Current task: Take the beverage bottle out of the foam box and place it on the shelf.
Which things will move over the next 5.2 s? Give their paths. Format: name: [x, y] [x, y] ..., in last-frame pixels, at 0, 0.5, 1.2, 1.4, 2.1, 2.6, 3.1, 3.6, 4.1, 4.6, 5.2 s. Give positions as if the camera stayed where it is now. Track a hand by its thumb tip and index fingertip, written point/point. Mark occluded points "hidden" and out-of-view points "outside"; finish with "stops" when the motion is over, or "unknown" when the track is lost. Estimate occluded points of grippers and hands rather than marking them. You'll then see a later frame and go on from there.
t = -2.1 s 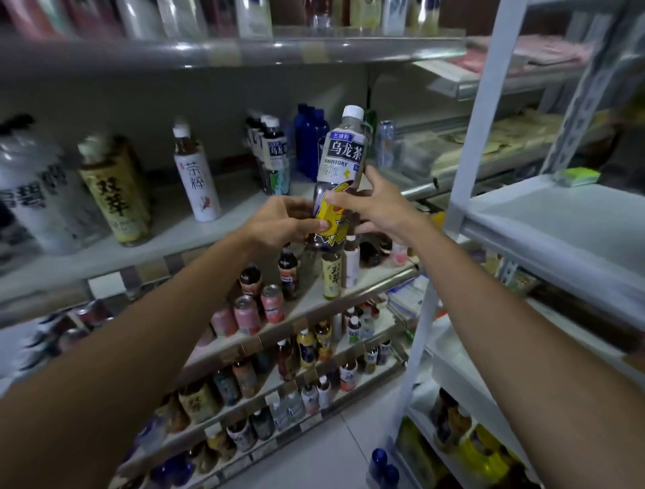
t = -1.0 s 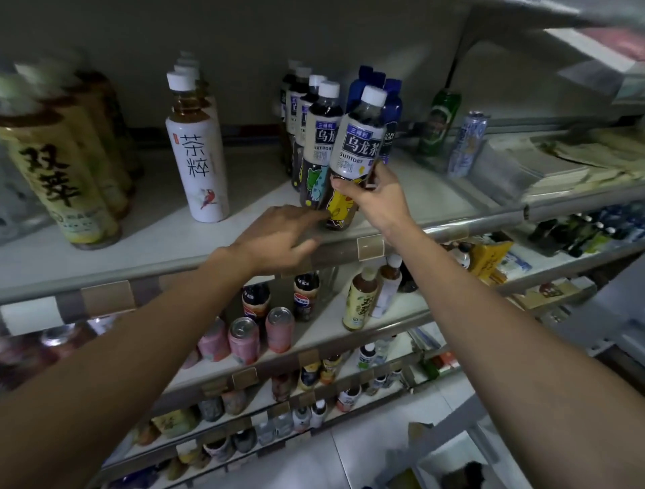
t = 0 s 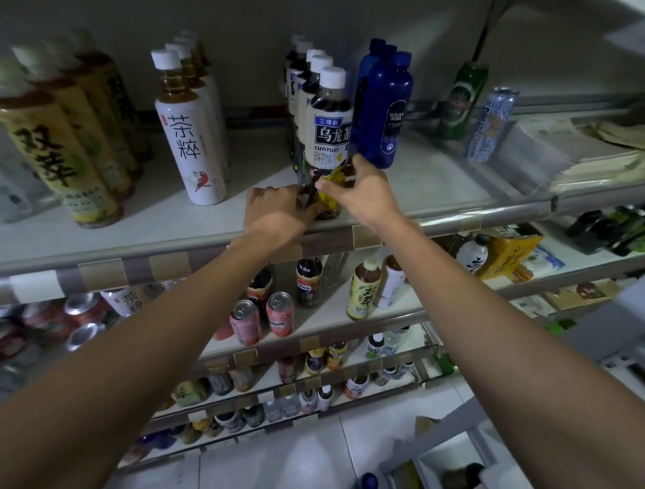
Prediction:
blue soda bottle with black label: outside outside outside outside outside outside outside outside outside outside [351, 482]
left hand: [317, 199]/[303, 196] [354, 245]/[354, 227] outside/[410, 472] outside/[391, 483] outside outside outside outside outside outside outside/[334, 478]
right hand: [318, 182]/[337, 165] [372, 250]/[378, 227] outside/[408, 473] outside outside outside outside outside outside outside [338, 462]/[347, 450]

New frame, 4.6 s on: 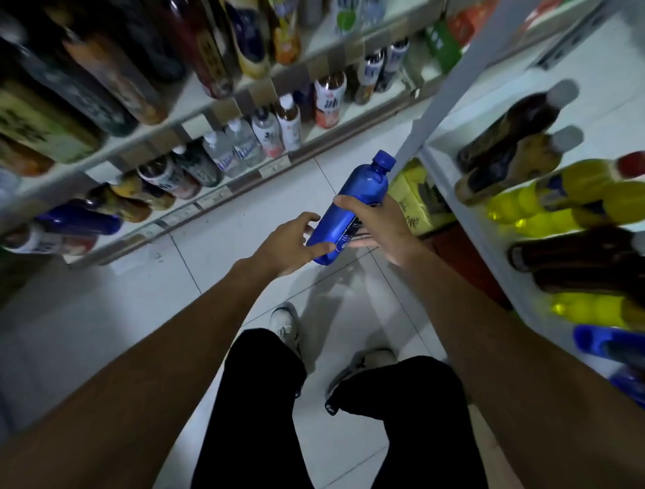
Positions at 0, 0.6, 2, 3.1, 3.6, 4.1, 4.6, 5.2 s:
blue soda bottle with black label: [350, 209] outside hidden hidden hidden hidden hidden hidden
left hand: [333, 243]/[321, 218] [319, 37]/outside unknown
right hand: [334, 200]/[344, 196] outside unknown

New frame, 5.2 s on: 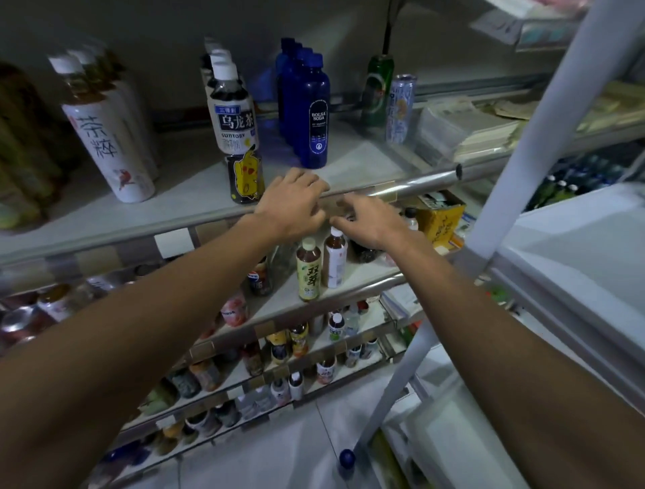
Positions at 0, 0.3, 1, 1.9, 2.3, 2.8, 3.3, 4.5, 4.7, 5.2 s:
blue soda bottle with black label: [347, 463] [347, 463] [347, 463] [347, 463] [347, 463] [344, 465] [335, 450] [295, 364] [293, 327] [289, 251]
left hand: [321, 210]/[326, 187] [297, 279]/[306, 260] [294, 422]/[302, 403] [312, 484]/[318, 464] [318, 472]/[322, 455] [317, 471]/[321, 453] [326, 449]/[329, 439] [287, 385]/[290, 370] [284, 353]/[287, 332] [266, 258]/[276, 240]
right hand: [331, 221]/[338, 208] [319, 291]/[332, 270] [325, 441]/[336, 422] outside [336, 487]/[351, 480] [337, 467]/[348, 456] [338, 445]/[341, 442] [307, 342]/[307, 346] [302, 310]/[303, 315] [263, 226]/[289, 228]

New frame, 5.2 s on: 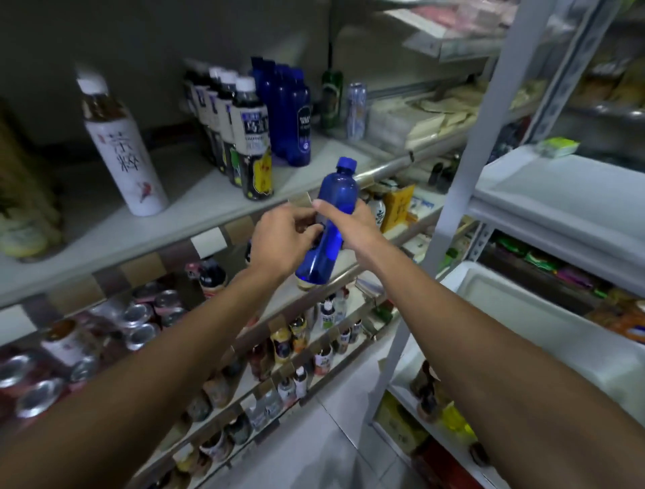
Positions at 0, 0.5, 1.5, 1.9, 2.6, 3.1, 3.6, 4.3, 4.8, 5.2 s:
blue soda bottle with black label: [329, 222] [308, 174] [344, 129] [346, 121] [320, 121] [313, 123] stops
left hand: [319, 227]/[321, 212] [310, 210]/[301, 188] [349, 164]/[326, 145] [349, 160]/[322, 136] [316, 165]/[310, 145] [312, 167]/[310, 151] [314, 169]/[310, 150] [313, 177]/[312, 152] [267, 162]/[266, 131] [254, 160]/[245, 132]
right hand: [310, 203]/[323, 205] [307, 155]/[316, 154] [341, 121]/[341, 128] [329, 127]/[341, 127] [312, 138]/[318, 122] [315, 144]/[314, 131] [315, 145]/[313, 134] [325, 167]/[323, 158] [289, 149]/[292, 132] [267, 153]/[277, 127]

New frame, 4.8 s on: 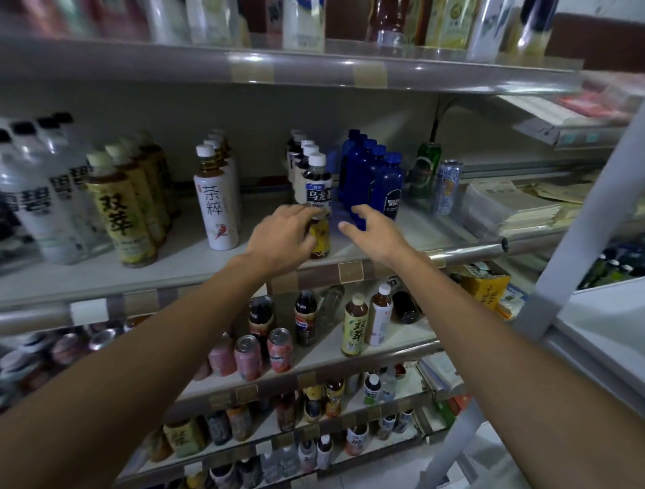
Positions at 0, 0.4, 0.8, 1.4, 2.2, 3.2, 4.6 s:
left hand: [310, 232]/[319, 204] [303, 227]/[305, 201] [301, 224]/[306, 205] [290, 212]/[295, 191] [293, 177]/[292, 170] [298, 185]/[305, 184] [309, 223]/[303, 216]
right hand: [339, 223]/[351, 205] [320, 221]/[341, 197] [321, 219]/[328, 202] [339, 198]/[338, 197] [321, 174]/[313, 178] [321, 172]/[311, 183] [321, 214]/[327, 201]

